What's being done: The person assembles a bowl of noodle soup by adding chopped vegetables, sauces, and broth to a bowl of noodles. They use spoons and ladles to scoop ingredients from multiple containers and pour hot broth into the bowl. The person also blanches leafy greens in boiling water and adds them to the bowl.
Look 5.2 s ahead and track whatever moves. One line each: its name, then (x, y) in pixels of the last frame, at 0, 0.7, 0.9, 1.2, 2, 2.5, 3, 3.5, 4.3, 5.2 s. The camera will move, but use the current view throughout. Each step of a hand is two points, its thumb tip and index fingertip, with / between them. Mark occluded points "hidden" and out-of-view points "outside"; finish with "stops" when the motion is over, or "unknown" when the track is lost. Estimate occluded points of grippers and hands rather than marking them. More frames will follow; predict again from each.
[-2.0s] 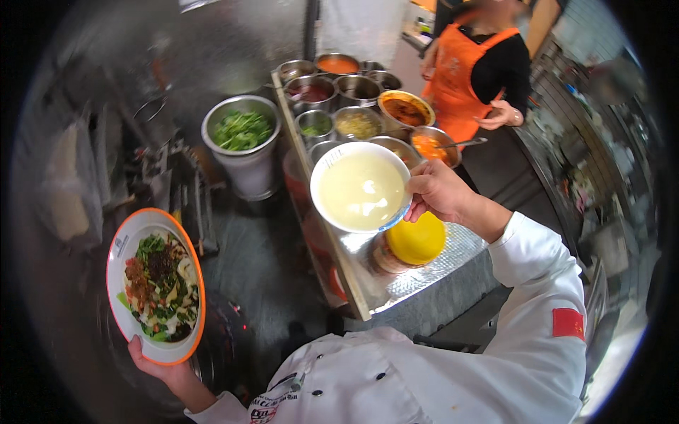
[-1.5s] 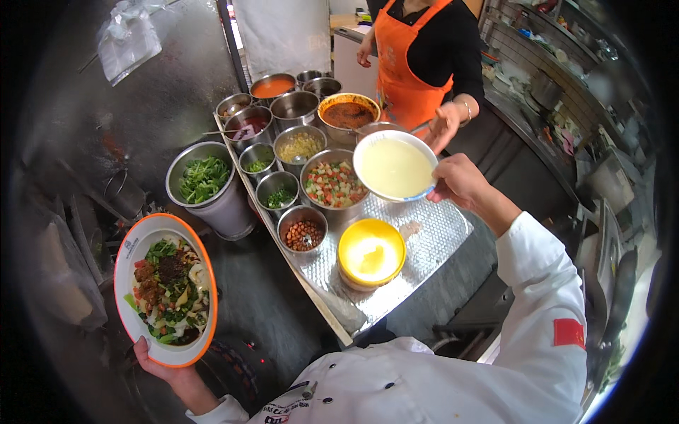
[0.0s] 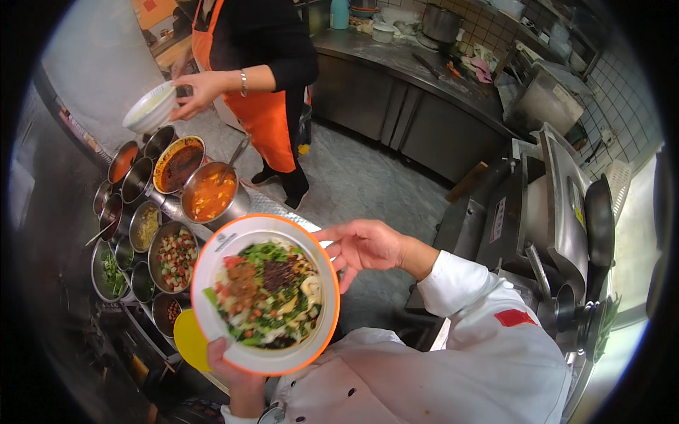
orange-rimmed noodle bowl: (265, 295) (368, 224) (364, 177) (364, 177) (364, 177) (364, 177) (364, 177) (364, 177) hidden hidden
long-handled steel ladle pan: (558, 313) (558, 313) (558, 313) (558, 313) (558, 313) (558, 313) (558, 313) (558, 313) (558, 313) (615, 292)
left hand: (219, 341)/(224, 304) (352, 271)/(345, 254) (329, 357)/(325, 336) outside outside outside unknown
right hand: (335, 225)/(303, 240) (405, 147)/(395, 169) (410, 69)/(410, 74) (137, 271)/(134, 251) (165, 406)/(159, 404) (281, 136)/(230, 138) (451, 41)/(427, 45) (455, 0)/(436, 2) (610, 131)/(609, 127) (614, 152)/(609, 156)

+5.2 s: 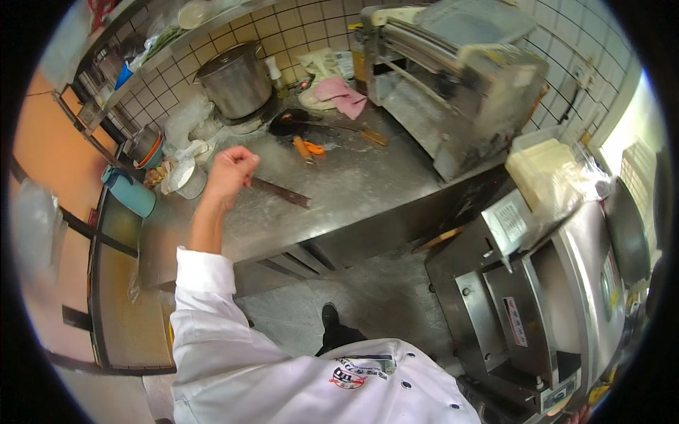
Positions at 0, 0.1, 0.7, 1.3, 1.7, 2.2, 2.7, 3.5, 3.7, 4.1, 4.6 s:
long-handled steel ladle pan: (635, 311) (635, 304) (334, 76) (322, 65) (315, 55) (317, 53) (298, 42) (290, 38) (247, 37) (240, 46) (243, 49)
round steel stockpot lid: (228, 60) (228, 60) (228, 60) (207, 63) (217, 58) (234, 57) (231, 63) (154, 172) (153, 222) (166, 244) (171, 249)
left hand: (259, 161)/(258, 165) (228, 141)/(227, 145) (216, 63)/(215, 62) (210, 58)/(212, 58) (215, 49)/(216, 47) (231, 50)/(229, 44) (231, 54)/(227, 56) (141, 185)/(152, 182) (143, 244)/(153, 239) (159, 288)/(169, 282) (167, 301)/(180, 297)

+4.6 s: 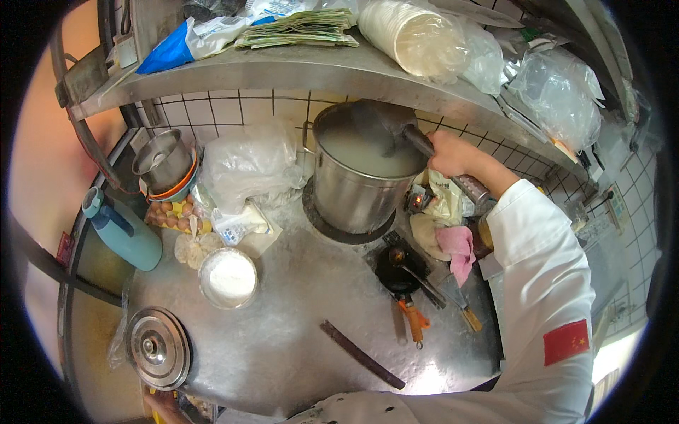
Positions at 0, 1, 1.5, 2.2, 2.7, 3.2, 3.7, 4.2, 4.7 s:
long-handled steel ladle pan: (380, 125) (371, 140) (386, 167) (271, 338) hidden hidden hidden hidden hidden
left hand: (141, 384)/(155, 376) (145, 392)/(150, 389) (155, 404)/(160, 401) outside unknown
right hand: (436, 160)/(437, 157) (416, 151)/(413, 167) (452, 169)/(449, 182) (404, 354)/(376, 335) unknown

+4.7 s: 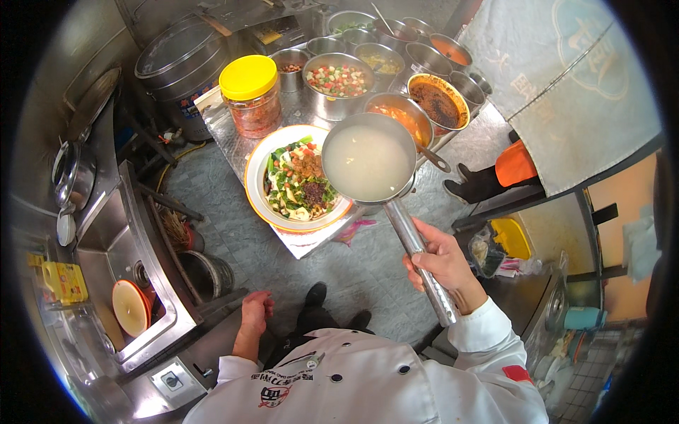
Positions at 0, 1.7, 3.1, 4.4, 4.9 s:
long-handled steel ladle pan: (369, 159) (370, 173) (370, 160) (365, 157) (365, 155)
left hand: (265, 293)/(270, 293) (411, 260)/(412, 260) (319, 282)/(322, 284) (310, 281)/(313, 282) (308, 281)/(311, 283)
right hand: (414, 259)/(409, 217) (407, 285)/(397, 276) (412, 266)/(409, 260) (408, 262)/(408, 257) (407, 260)/(406, 254)

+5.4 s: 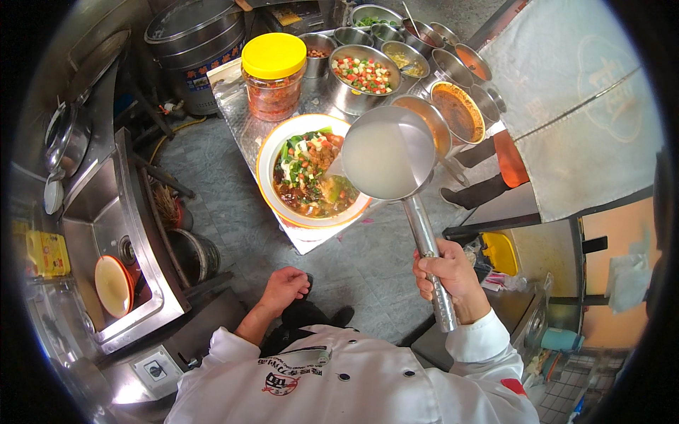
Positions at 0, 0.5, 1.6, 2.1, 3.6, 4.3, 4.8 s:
long-handled steel ladle pan: (388, 153) (387, 148) (382, 139) (379, 138) (412, 210) (442, 284) (394, 179)
right hand: (420, 265)/(420, 259) (418, 261)/(418, 255) (413, 252)/(414, 246) (410, 251)/(412, 245) (443, 312)/(425, 310) (453, 365)/(444, 359) (414, 295)/(413, 290)

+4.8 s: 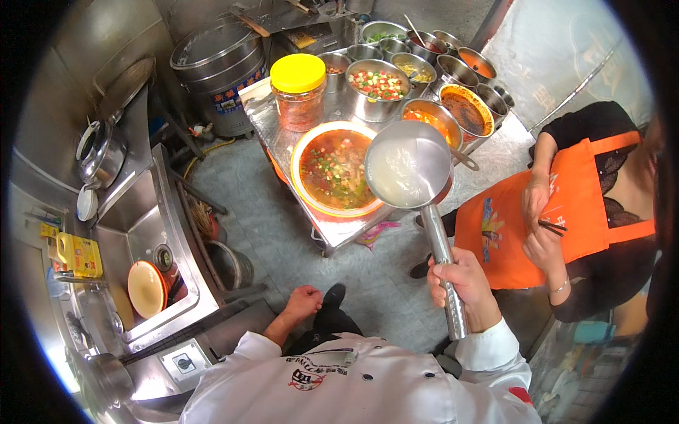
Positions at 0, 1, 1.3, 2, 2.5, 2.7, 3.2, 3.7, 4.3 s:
long-handled steel ladle pan: (408, 165) (402, 152) (441, 224) (572, 383) hidden hidden hidden hidden (563, 410)
round steel stockpot lid: (568, 318) (568, 318) (568, 318) (568, 318) (568, 318) (569, 310) (576, 303) (601, 333) (602, 358)
left hand: (320, 294)/(321, 297) (315, 289)/(316, 292) (326, 298)/(326, 301) (484, 345)/(482, 346) (562, 289)/(565, 282) (557, 291)/(558, 285) (567, 277)/(568, 270) (598, 299)/(596, 300) (603, 331)/(602, 331)
right hand: (437, 269)/(435, 266) (438, 251)/(431, 250) (465, 323)/(450, 320) (537, 423)/(533, 423) unknown

